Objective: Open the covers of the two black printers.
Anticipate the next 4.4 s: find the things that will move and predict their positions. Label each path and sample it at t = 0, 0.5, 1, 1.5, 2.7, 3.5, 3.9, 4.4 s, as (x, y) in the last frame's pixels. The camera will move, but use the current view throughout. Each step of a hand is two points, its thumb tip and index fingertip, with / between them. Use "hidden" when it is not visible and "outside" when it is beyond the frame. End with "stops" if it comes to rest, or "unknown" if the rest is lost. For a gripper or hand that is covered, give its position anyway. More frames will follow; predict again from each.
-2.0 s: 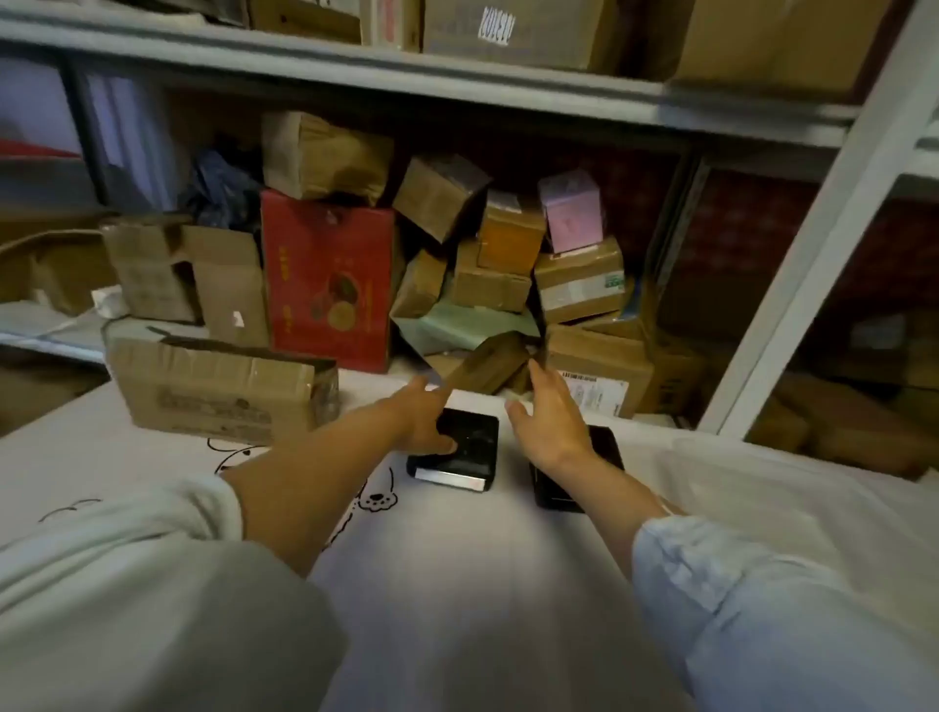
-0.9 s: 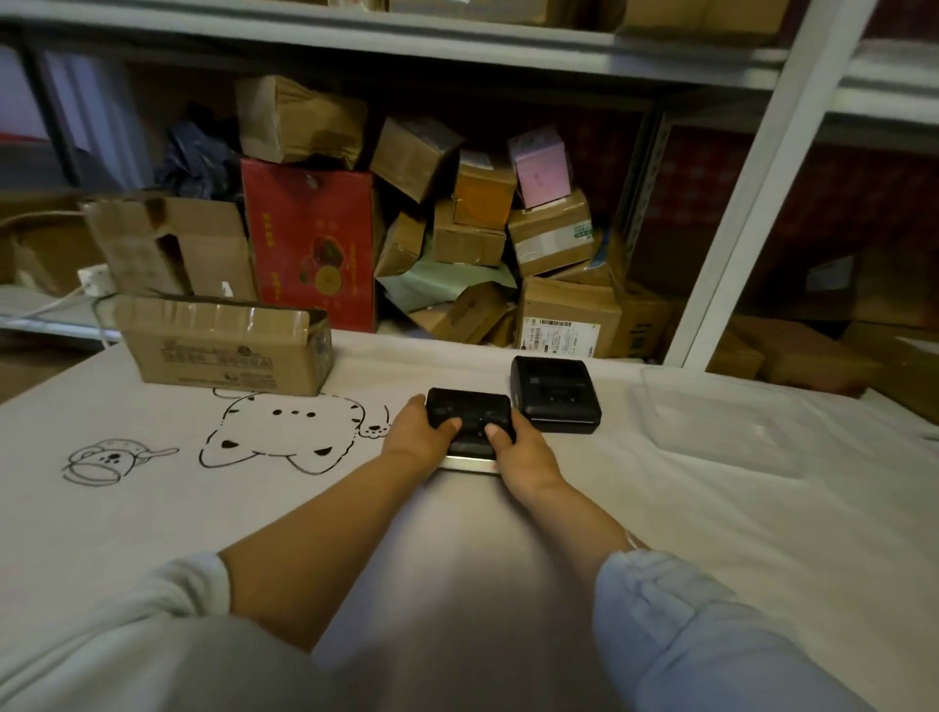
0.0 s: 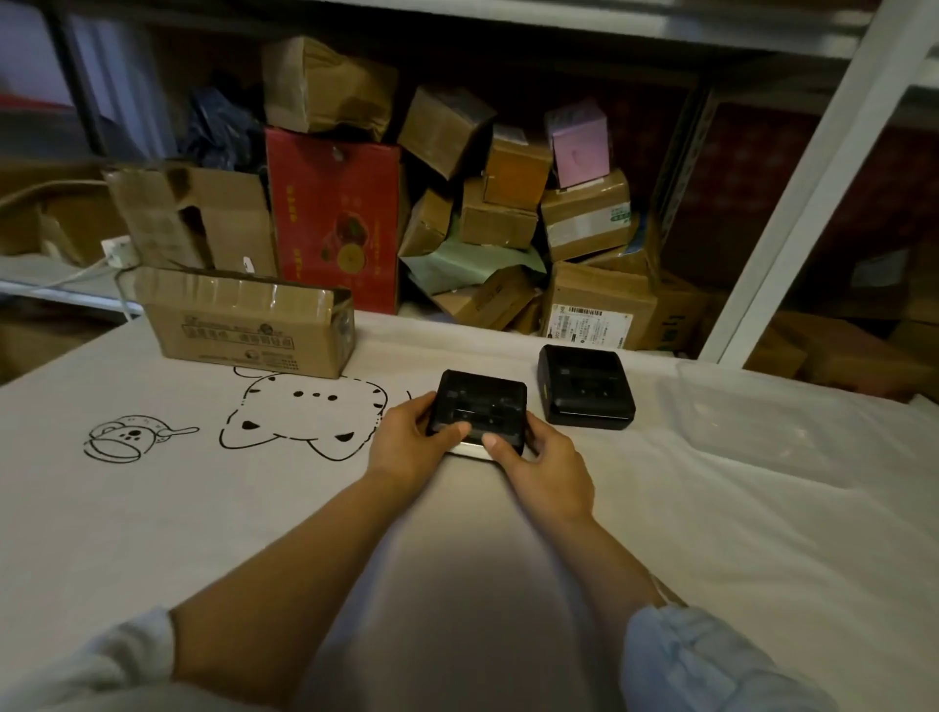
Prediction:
black portable printer: (478, 413) (477, 415) (480, 414) (467, 416) (508, 391) (491, 390) stops
black portable printer: (585, 386) (585, 386) (585, 386) (585, 386) (580, 381) (584, 425) (589, 430) (588, 433)
left hand: (466, 422)/(457, 395) (461, 425)/(454, 391) (462, 425)/(455, 392) (448, 423)/(431, 392) (486, 337)/(492, 286) (547, 453)/(549, 422) (577, 453)/(562, 415) (571, 451)/(546, 400)
right hand: (488, 429)/(508, 405) (486, 430)/(507, 412) (488, 429)/(507, 411) (478, 428)/(501, 402) (542, 398)/(615, 358) (590, 447)/(609, 428) (601, 465)/(610, 434) (600, 461)/(621, 432)

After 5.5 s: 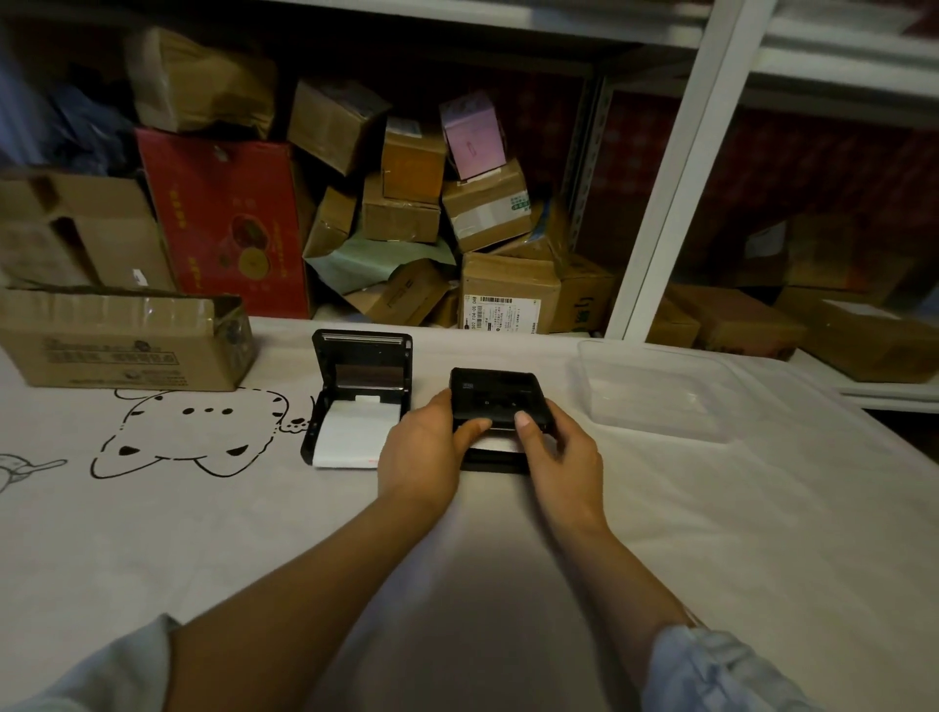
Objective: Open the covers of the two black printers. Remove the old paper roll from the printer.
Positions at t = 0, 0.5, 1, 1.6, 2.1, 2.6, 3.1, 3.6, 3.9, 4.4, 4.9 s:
black portable printer: (499, 417) (493, 406) (494, 399) (493, 391) stops
small white old printer paper: (496, 442) (496, 442) (496, 442) (510, 434) (504, 433) (504, 431) (508, 424) (522, 388) (572, 390) (645, 360) (634, 400)
left hand: (485, 410)/(463, 388) (488, 350)/(450, 343) (458, 347)/(469, 295) (516, 464)/(518, 403) (493, 438)/(506, 406) (487, 426)/(505, 403) (471, 426)/(499, 410) (489, 375)/(480, 347) (552, 392)/(556, 359) (595, 406)/(611, 378) (602, 402)/(621, 408)
right hand: (521, 412)/(530, 391) (536, 405)/(532, 395) (545, 427)/(542, 396) (574, 393)/(584, 367) (515, 413)/(517, 415) (521, 409)/(519, 410) (509, 401)/(508, 418) (544, 382)/(540, 371) (589, 398)/(580, 377) (666, 368)/(667, 347) (631, 403)/(640, 391)

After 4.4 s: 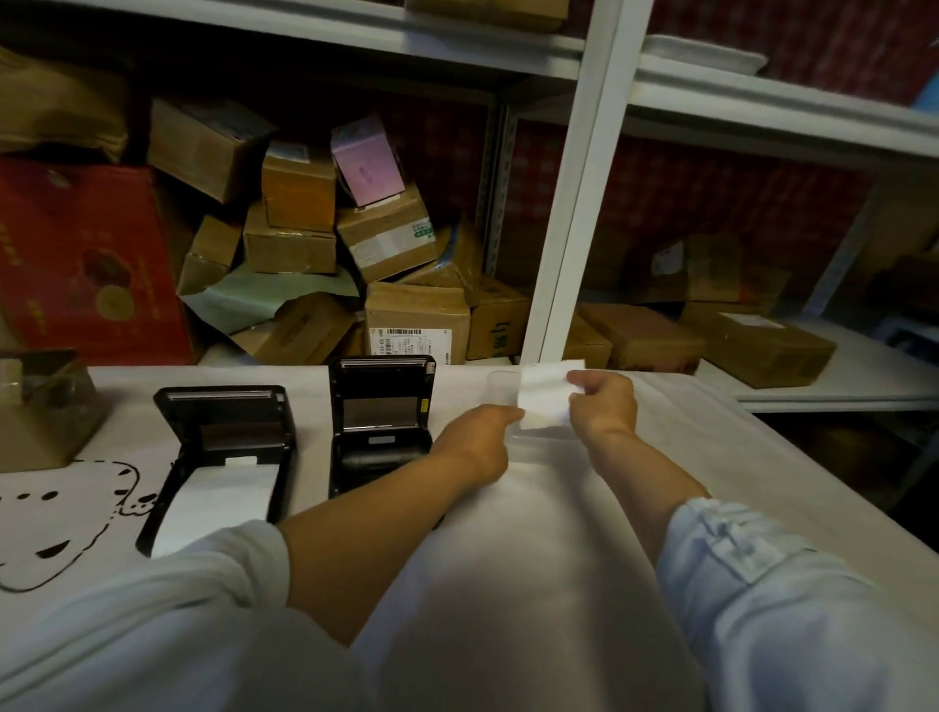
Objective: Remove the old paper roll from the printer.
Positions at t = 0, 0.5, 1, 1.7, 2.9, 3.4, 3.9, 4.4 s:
wide white old printer paper: (216, 505) (216, 505) (216, 505) (216, 505) (221, 508) (244, 466) (428, 386) (538, 430)
small white old printer paper: (547, 393) (540, 436) (548, 450) stops
left hand: (502, 444)/(519, 412) (510, 439)/(531, 443) (512, 445)/(535, 434) (254, 461)/(280, 443) (220, 506)/(206, 462) (213, 445)/(205, 460) (387, 392)/(401, 374) (502, 425)/(506, 412)
right hand: (573, 397)/(575, 374) (544, 435)/(553, 419) (552, 398)/(565, 407) (325, 461)/(336, 478) (237, 479)/(257, 454) (269, 448)/(272, 422) (483, 384)/(476, 359) (553, 422)/(555, 411)

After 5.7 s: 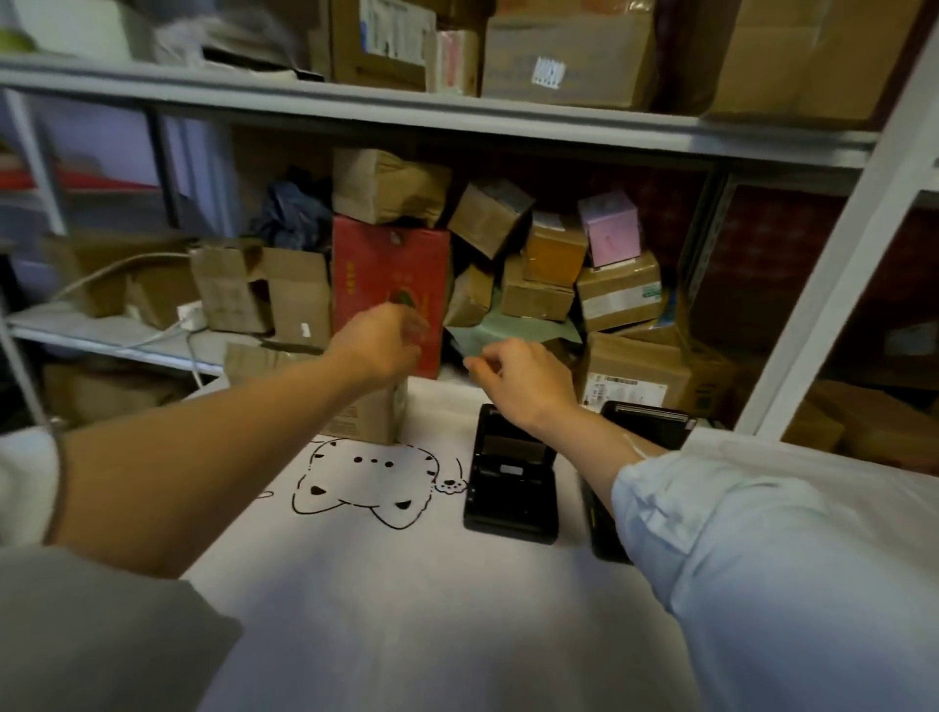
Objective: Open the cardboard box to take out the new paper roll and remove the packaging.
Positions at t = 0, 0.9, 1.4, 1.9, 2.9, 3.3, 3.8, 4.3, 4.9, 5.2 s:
printed brown cardboard box: (330, 396) (340, 429) (339, 465) (338, 467) (343, 472) (338, 466) (348, 463) (343, 467) (334, 459) (329, 459)
frosted white zip bag with paper roll: hidden hidden (369, 436) (369, 436) (333, 446) (322, 440) (350, 396) (346, 425) (341, 409) (338, 406)
left hand: (411, 345)/(423, 332) (335, 400)/(343, 382) (336, 457)/(349, 443) (314, 462)/(319, 437) (315, 445)/(330, 413) (321, 423)/(312, 405) (276, 449)/(322, 413) (264, 476)/(305, 444) (302, 441)/(347, 419) (304, 442)/(343, 416)
right hand: (463, 351)/(481, 386) (362, 403)/(368, 402) (371, 425)/(372, 414) (319, 441)/(358, 436) (340, 470)/(330, 428) (338, 435)/(300, 404) (345, 393)/(322, 368) (373, 464)/(335, 400) (345, 447)/(352, 406) (345, 412)/(339, 409)

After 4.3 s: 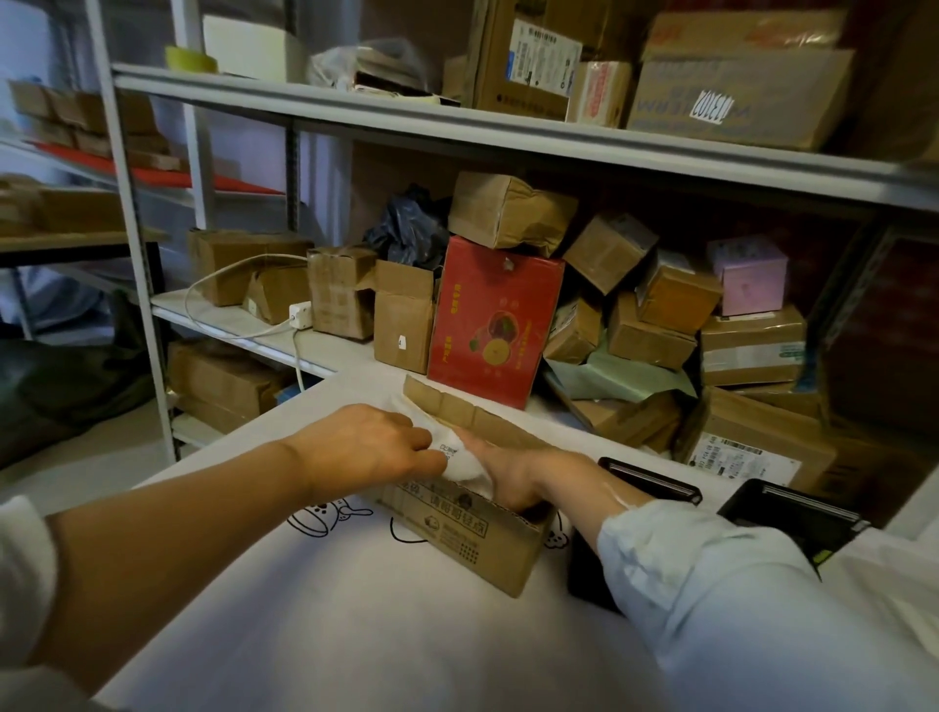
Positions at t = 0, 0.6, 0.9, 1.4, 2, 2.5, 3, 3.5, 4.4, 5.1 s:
printed brown cardboard box: (462, 506) (470, 506) (472, 509) (448, 427) (466, 434) (481, 490) stops
frosted white zip bag with paper roll: (452, 454) (447, 435) (446, 433) (476, 307) (445, 470) (510, 543) (510, 574) (471, 520) (488, 479) (505, 476)
clear red-striped bag with paper roll: hidden hidden hidden (521, 393) (507, 551) (475, 610) (466, 617) (434, 590) (403, 567) (403, 567)
left hand: (374, 497)/(419, 472) (417, 468)/(461, 451) (417, 469)/(457, 448) (407, 418)/(429, 390) (399, 419)/(410, 344) (527, 581)/(513, 522) (483, 604)/(505, 548) (464, 476)/(475, 476) (423, 477)/(416, 441) (465, 416)/(458, 371)
right hand: (479, 502)/(444, 425) (451, 478)/(457, 434) (455, 441)/(447, 435) (523, 332)/(512, 313) (510, 470)/(493, 464) (487, 602)/(521, 507) (581, 557)/(559, 538) (492, 522)/(495, 550) (519, 480)/(524, 476) (594, 446)/(582, 454)

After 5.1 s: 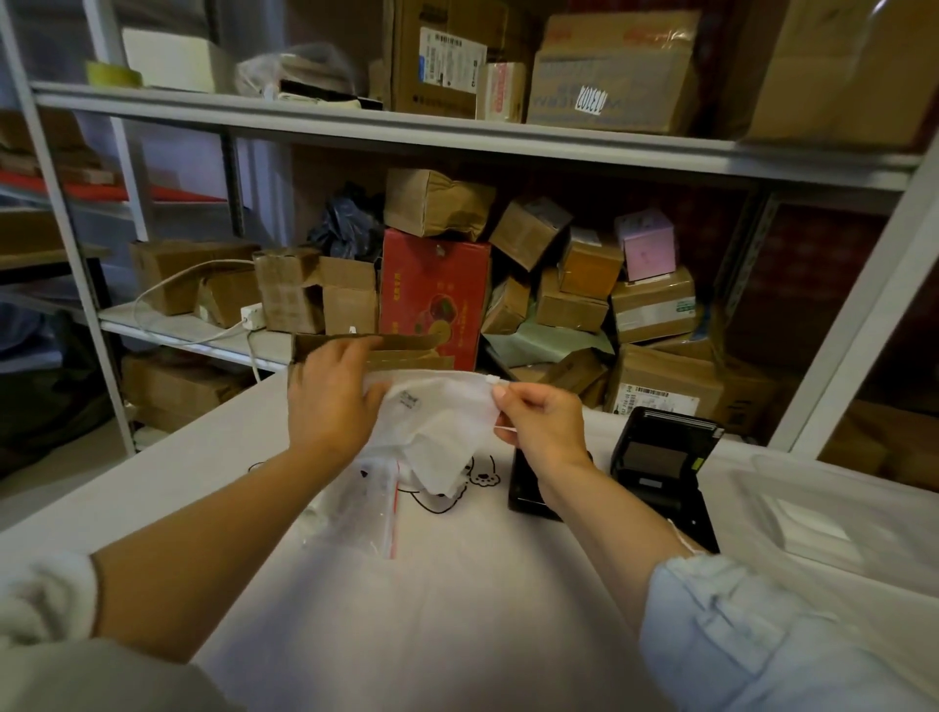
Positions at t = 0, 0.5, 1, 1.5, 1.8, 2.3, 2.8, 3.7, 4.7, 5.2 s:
frosted white zip bag with paper roll: (430, 423) (408, 403) (445, 431) (464, 438) (437, 450) (451, 440) (431, 370) (465, 478) (469, 476) (471, 495)
left hand: (392, 377)/(384, 340) (333, 488)/(319, 426) (499, 328)/(507, 321) (420, 375)/(420, 372) (395, 417)/(400, 412) (426, 420)/(424, 431) (458, 331)/(468, 343) (492, 403)/(491, 417) (477, 440)/(490, 435) (458, 453)/(458, 474)
right hand: (497, 388)/(488, 396) (483, 377)/(472, 381) (489, 346)/(484, 344) (562, 367)/(554, 365) (529, 384)/(519, 386) (539, 391)/(536, 396) (483, 303)/(484, 304) (494, 414)/(485, 423) (498, 436)/(491, 429) (486, 452)/(481, 450)

